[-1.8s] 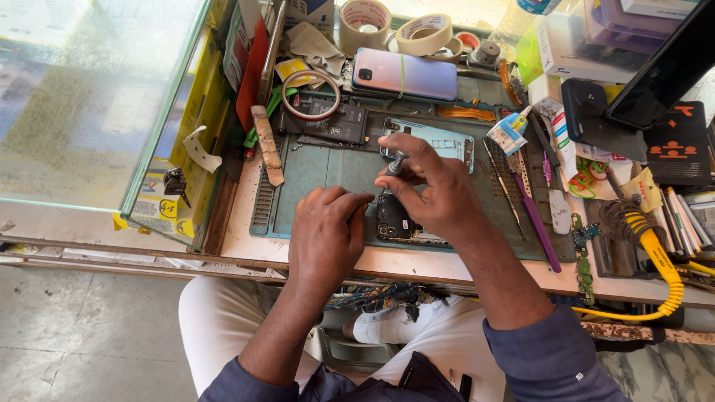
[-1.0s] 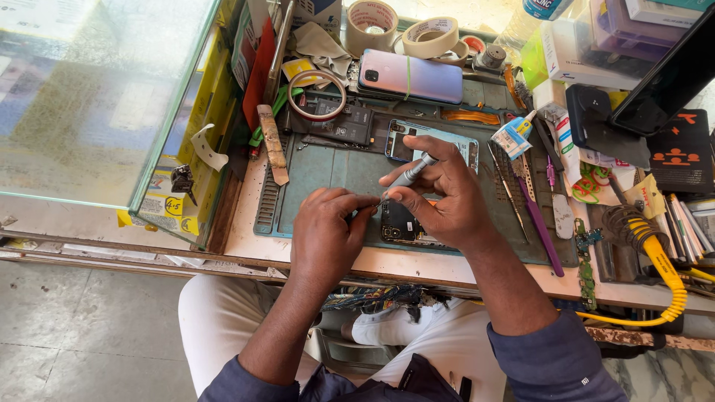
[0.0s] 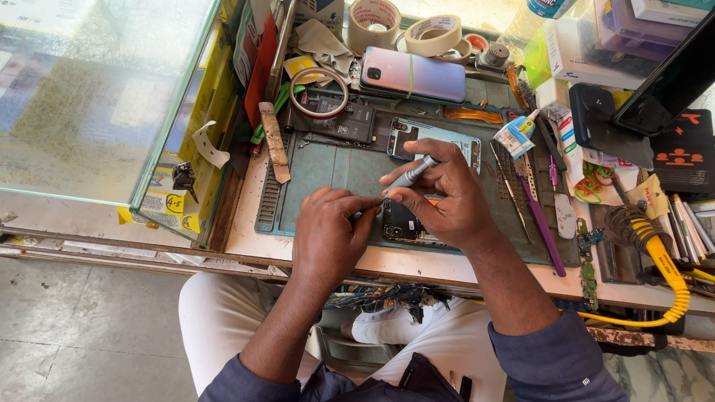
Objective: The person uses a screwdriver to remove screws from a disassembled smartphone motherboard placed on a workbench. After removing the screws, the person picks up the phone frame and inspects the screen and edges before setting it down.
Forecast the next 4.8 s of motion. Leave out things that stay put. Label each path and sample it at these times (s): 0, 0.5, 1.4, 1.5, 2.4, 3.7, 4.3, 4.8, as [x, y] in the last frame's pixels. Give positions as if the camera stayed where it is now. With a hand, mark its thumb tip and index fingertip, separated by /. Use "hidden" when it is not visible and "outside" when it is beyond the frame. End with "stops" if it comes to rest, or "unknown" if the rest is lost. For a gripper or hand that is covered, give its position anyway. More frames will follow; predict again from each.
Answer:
gray precision screwdriver: [407, 179] [405, 182] [407, 199] [407, 198] [404, 199] [400, 211] stops
right hand: [395, 193]/[410, 148] [395, 199]/[408, 156] [397, 216]/[399, 175] [395, 216]/[396, 175] [394, 217]/[393, 176] [396, 231]/[387, 196] [391, 229]/[383, 188] [401, 228]/[387, 195]

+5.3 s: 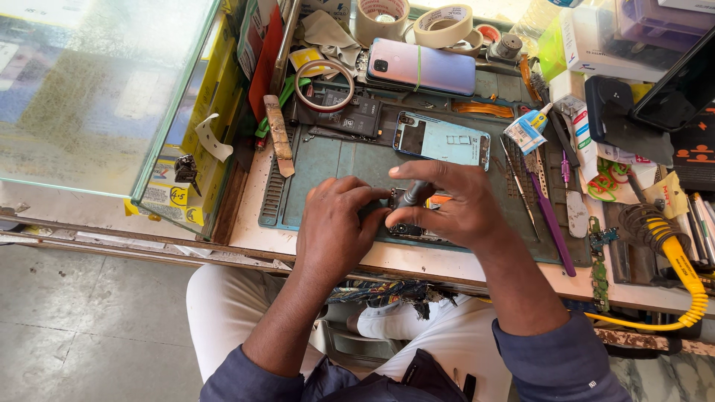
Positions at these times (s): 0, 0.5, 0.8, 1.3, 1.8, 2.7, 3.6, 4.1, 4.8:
right hand: [393, 223]/[396, 172] [407, 220]/[395, 179] [398, 232]/[393, 182] [399, 225]/[392, 185] [395, 235]/[395, 188] [398, 235]/[389, 186] [395, 227]/[389, 177] [406, 219]/[388, 168] [404, 219]/[390, 169]

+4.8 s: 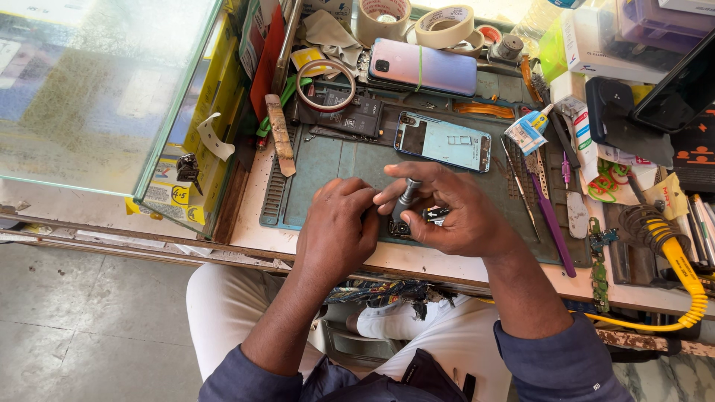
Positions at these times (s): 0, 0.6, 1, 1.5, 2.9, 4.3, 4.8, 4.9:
gray precision screwdriver: [406, 199] [416, 184] [423, 177] [425, 176] [417, 185] [427, 183] stops
left hand: [372, 211]/[374, 207] [375, 215]/[388, 201] [392, 218]/[389, 213] [391, 219]/[390, 213] [375, 208]/[379, 194] [378, 212]/[378, 197] stops
right hand: [404, 219]/[390, 169] [417, 198]/[417, 141] [420, 194]/[427, 131] [420, 192]/[428, 131] [404, 198]/[409, 155] [404, 204]/[401, 158] [397, 204]/[404, 158] [400, 207]/[405, 154]

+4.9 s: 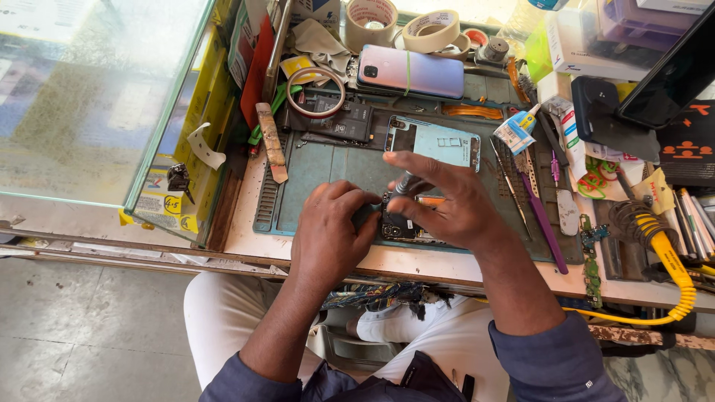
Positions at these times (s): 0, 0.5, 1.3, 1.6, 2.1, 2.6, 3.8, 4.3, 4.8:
gray precision screwdriver: [403, 185] [408, 185] [406, 187] [503, 124] [496, 150] [503, 175] stops
black smartphone with back cover removed: [428, 220] [428, 220] [428, 220] [428, 220] [428, 220] [431, 221] [418, 174] [409, 176] [415, 182]
left hand: [372, 217]/[373, 203] [373, 214]/[372, 199] [372, 216]/[373, 201] [381, 212]/[379, 201] [408, 255]/[387, 190] [402, 255]/[394, 190] [423, 199]/[396, 132] [419, 222]/[401, 139] [418, 229]/[378, 131]
right hand: [392, 210]/[395, 158] [392, 206]/[391, 166] [393, 205]/[389, 150] [486, 128]/[514, 82] [488, 158]/[493, 132] [433, 192]/[431, 178] [429, 194]/[406, 146] [427, 188]/[400, 164] [442, 195]/[424, 135]

